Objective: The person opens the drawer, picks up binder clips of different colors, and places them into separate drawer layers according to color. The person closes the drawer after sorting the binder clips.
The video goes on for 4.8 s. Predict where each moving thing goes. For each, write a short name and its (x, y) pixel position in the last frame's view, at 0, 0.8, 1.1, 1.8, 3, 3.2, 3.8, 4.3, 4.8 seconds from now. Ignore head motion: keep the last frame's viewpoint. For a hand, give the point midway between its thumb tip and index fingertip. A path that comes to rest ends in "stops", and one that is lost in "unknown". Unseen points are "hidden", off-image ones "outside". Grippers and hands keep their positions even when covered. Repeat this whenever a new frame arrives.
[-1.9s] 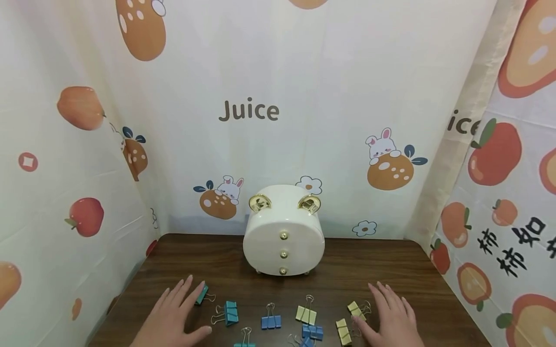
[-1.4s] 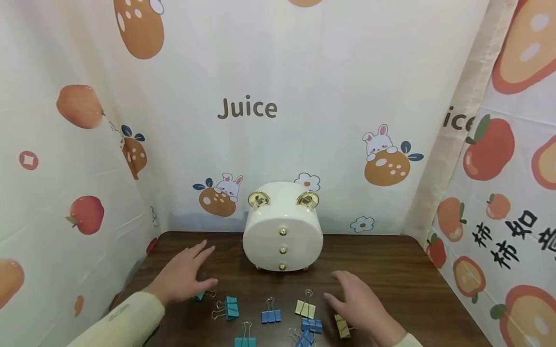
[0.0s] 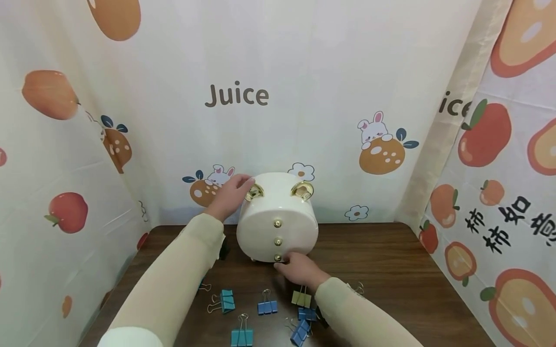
left hand: (253, 180) (260, 187) stops
right hand: (279, 271) (278, 264) (279, 263) (282, 267) (281, 284) (281, 286) (279, 286) (310, 264) (347, 253)

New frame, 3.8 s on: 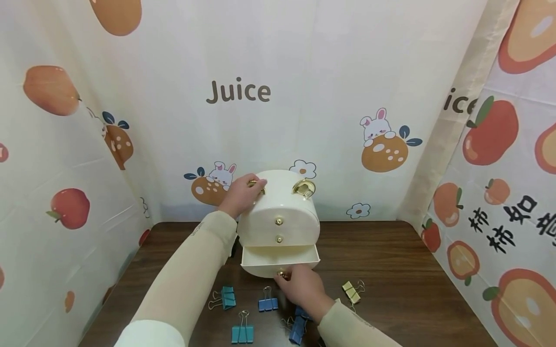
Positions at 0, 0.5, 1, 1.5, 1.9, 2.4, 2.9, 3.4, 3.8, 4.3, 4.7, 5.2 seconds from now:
yellow binder clip: (351, 292) (351, 292) (351, 292) (351, 292) (351, 292) (350, 289) (349, 287) (347, 264) (338, 254) (322, 238) (306, 237) (298, 248)
right hand: (280, 284) (311, 262) (349, 252) (351, 262) (347, 273) (350, 289) (350, 289) (347, 268) (338, 258) (320, 242) (305, 242) (298, 255)

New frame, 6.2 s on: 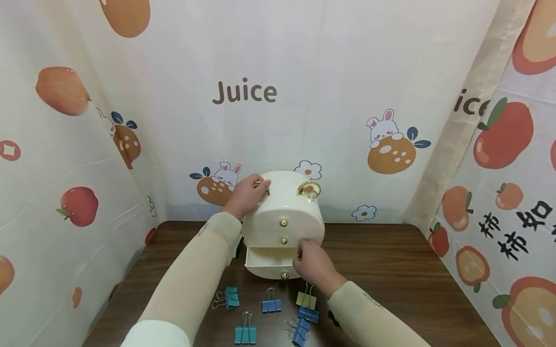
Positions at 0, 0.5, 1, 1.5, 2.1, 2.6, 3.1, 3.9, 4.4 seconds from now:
yellow binder clip: (290, 257) (279, 262) stops
yellow binder clip: (343, 314) (343, 314) (343, 314) (343, 314) (343, 314) (343, 314) (342, 312) (345, 311) (346, 303)
right hand: (300, 261) (303, 258) (314, 255) (338, 263) (339, 287) (338, 304) (337, 319) (343, 318) (345, 309)

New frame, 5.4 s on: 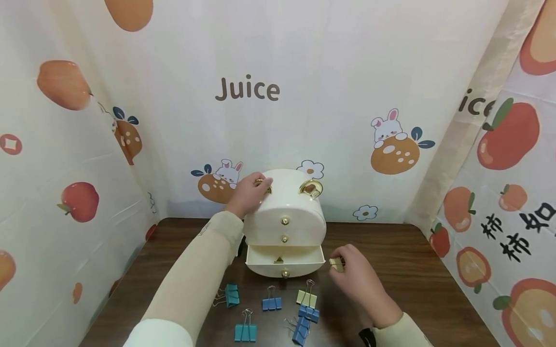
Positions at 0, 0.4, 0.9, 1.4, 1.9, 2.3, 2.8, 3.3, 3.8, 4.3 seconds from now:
yellow binder clip: (336, 263) (328, 247) (318, 237) (312, 237) (309, 242) (307, 246) (308, 249) (307, 251) (287, 258) (287, 258)
right hand: (333, 266) (324, 248) (315, 240) (308, 240) (305, 245) (303, 249) (305, 252) (305, 254) (309, 253) (315, 256)

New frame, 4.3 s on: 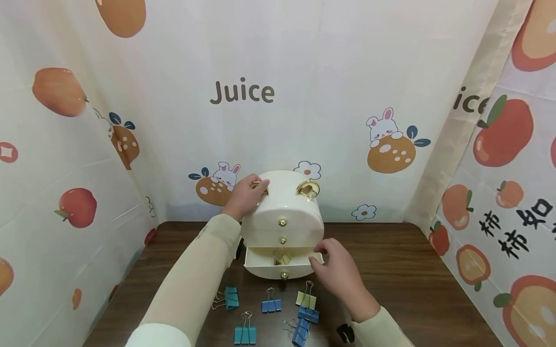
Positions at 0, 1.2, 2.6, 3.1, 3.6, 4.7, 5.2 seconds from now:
yellow binder clip: (306, 300) (306, 300) (307, 300) (313, 300) (315, 298) (317, 259) (309, 246)
right hand: (313, 257) (314, 291) (307, 295) (315, 292) (317, 290) (321, 253) (313, 242)

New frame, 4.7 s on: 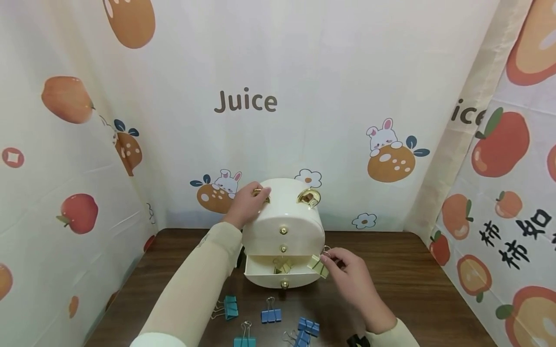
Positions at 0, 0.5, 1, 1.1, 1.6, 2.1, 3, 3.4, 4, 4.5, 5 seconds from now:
yellow binder clip: (319, 266) (310, 253) (301, 253) (300, 255) (299, 258) (301, 262) (299, 261) (302, 262) (299, 264) (296, 267) (296, 269)
right hand: (322, 260) (314, 250) (302, 251) (302, 252) (302, 260) (305, 262) (304, 257) (308, 255) (300, 262) (297, 271) (300, 275)

